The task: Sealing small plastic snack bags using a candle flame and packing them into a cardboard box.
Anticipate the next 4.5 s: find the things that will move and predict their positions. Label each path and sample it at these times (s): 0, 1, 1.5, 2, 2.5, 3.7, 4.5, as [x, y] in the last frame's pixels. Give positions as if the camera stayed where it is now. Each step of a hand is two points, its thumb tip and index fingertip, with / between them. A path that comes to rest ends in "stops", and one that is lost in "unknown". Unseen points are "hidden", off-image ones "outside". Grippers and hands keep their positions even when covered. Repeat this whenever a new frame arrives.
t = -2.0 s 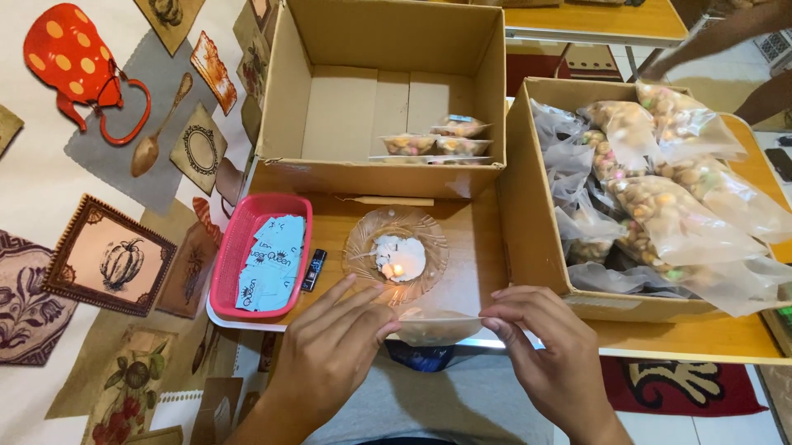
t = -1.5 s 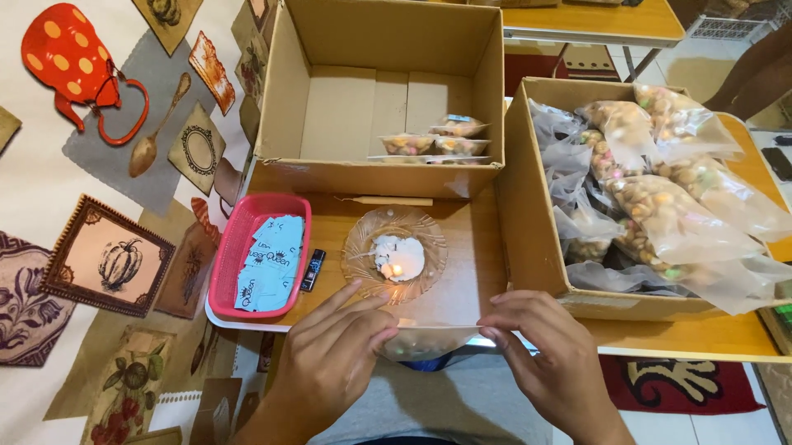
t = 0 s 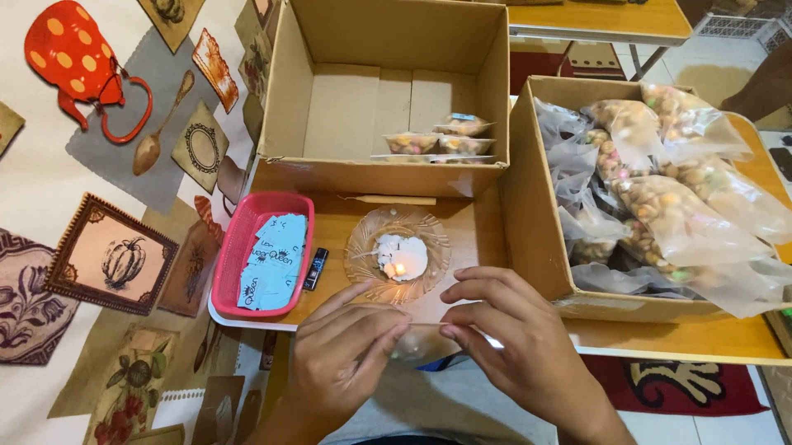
small clear snack bag with blue label: [423, 344] [418, 339] [419, 343] [410, 342] [420, 340] [421, 342] [430, 320]
left hand: [400, 326]/[404, 327] [373, 322]/[381, 316] [371, 326]/[376, 321] [372, 327]/[380, 322] [374, 329]/[386, 319] [386, 335]/[392, 299] [392, 321]/[394, 322]
right hand: [443, 331]/[449, 322] [469, 330]/[469, 310] [483, 332]/[486, 342] [462, 327]/[455, 323] [479, 327]/[475, 324] [477, 338]/[482, 327] [482, 317]/[482, 316]

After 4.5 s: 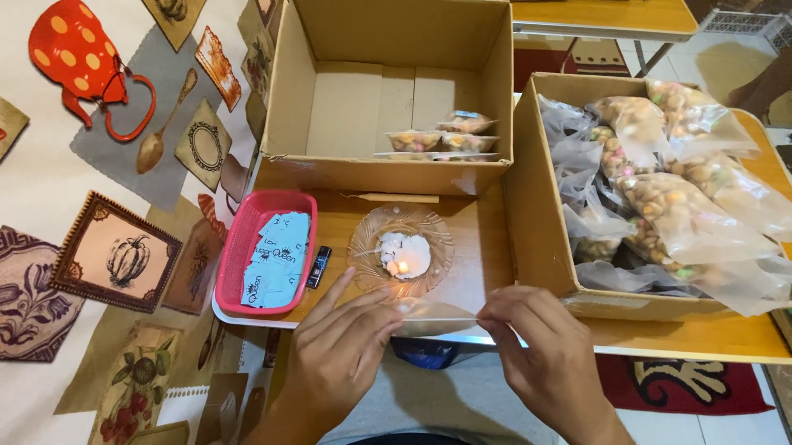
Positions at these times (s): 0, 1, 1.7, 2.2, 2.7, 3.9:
small clear snack bag with blue label: [433, 320] [425, 351] [436, 346] [443, 354] [440, 340] [428, 338]
left hand: [395, 321]/[397, 322] [413, 329]/[423, 331] [401, 329]/[407, 323] [394, 341]/[404, 346] [403, 349]/[404, 334] [391, 324]/[395, 327]
right hand: [485, 317]/[485, 317] [435, 335]/[437, 329] [487, 331]/[488, 324] [502, 347]/[493, 349] [494, 330]/[481, 338] [480, 326]/[482, 322]

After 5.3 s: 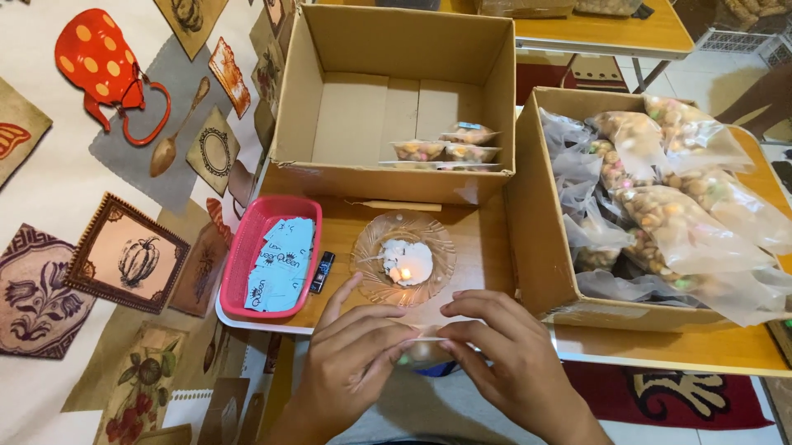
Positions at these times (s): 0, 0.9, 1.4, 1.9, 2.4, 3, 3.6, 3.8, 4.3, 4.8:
small clear snack bag with blue label: [426, 350] [426, 346] [433, 350] [437, 358] [442, 352] [435, 345] [439, 326] [438, 333] [437, 339] [432, 347]
left hand: [409, 339]/[414, 334] [396, 334]/[398, 328] [396, 333]/[403, 330] [391, 346]/[403, 351] [404, 357]/[407, 344] [399, 335]/[401, 330] [407, 328]/[405, 325] [400, 322]/[404, 327] [426, 336]/[424, 327] [422, 334]/[425, 336]
right hand: [443, 341]/[447, 335] [479, 333]/[478, 331] [486, 336]/[487, 330] [494, 344]/[486, 350] [495, 337]/[483, 347] [478, 355]/[473, 345] [493, 320]/[489, 323] [487, 325]/[489, 323] [442, 350]/[448, 317] [437, 336]/[442, 330]

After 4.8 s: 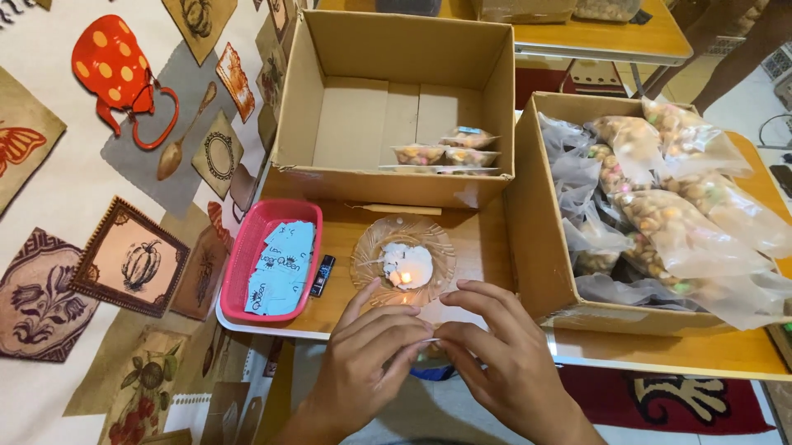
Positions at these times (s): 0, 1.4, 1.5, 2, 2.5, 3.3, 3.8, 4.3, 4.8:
left hand: [424, 337]/[426, 338] [432, 343]/[430, 347] [426, 341]/[426, 343] [427, 345]/[428, 343] [427, 340]/[425, 342] [416, 331]/[414, 329] [410, 335]/[402, 334] [400, 328]/[396, 327] [396, 329]/[393, 323]
right hand: [439, 339]/[443, 333] [458, 348]/[456, 337] [466, 345]/[467, 337] [464, 359]/[464, 325] [459, 345]/[461, 336] [463, 341]/[463, 335] [470, 331]/[470, 328] [480, 316]/[474, 321] [479, 313]/[476, 315]

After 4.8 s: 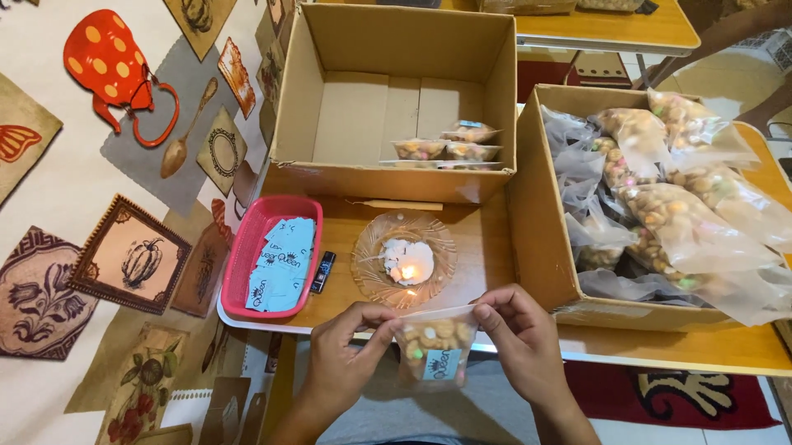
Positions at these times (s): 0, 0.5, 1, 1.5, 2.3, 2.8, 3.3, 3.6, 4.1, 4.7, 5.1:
small clear snack bag with blue label: [436, 349] [445, 349] [441, 334] [438, 321] [438, 305] [438, 305] [436, 307] [433, 311] [431, 318] [432, 334] [428, 327]
left hand: [396, 325]/[393, 319] [403, 339]/[400, 342] [396, 323]/[396, 331] [396, 316]/[397, 323] [399, 311]/[398, 318] [395, 308]/[397, 316] [390, 312]/[393, 319] [388, 316]/[392, 324] [385, 326]/[389, 333] [392, 345]/[387, 352] [406, 321]/[411, 315]
right hand: [479, 309]/[477, 311] [469, 305]/[469, 311] [447, 282]/[445, 287] [442, 276]/[439, 283] [429, 256]/[428, 266] [429, 256]/[425, 260] [426, 258]/[423, 264] [421, 264]/[419, 269] [420, 269]/[418, 280] [423, 285]/[429, 298] [448, 301]/[447, 302]

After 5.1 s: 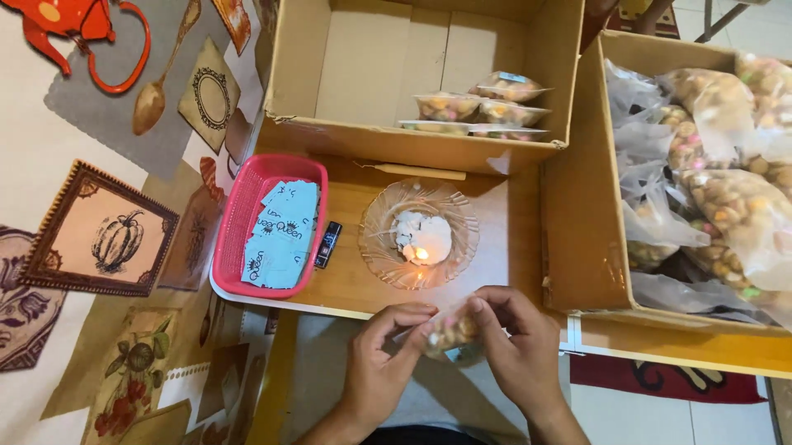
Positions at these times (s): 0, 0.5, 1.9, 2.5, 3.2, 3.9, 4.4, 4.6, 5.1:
small clear snack bag with blue label: [452, 333] [459, 357] [445, 364] [461, 338] [454, 306] [445, 306] [444, 307] [445, 313] [427, 332]
left hand: [427, 328]/[432, 318] [435, 356]/[438, 352] [425, 344]/[429, 337] [425, 319]/[426, 329] [419, 299]/[419, 308] [409, 300]/[411, 309] [407, 300]/[411, 308] [408, 307]/[409, 315] [394, 331]/[398, 330]
right hand: [475, 303]/[473, 302] [489, 352]/[485, 348] [476, 321]/[464, 328] [452, 282]/[449, 292] [448, 257]/[450, 271] [440, 258]/[434, 265] [439, 257]/[431, 257] [438, 260]/[437, 267] [463, 297]/[462, 304]

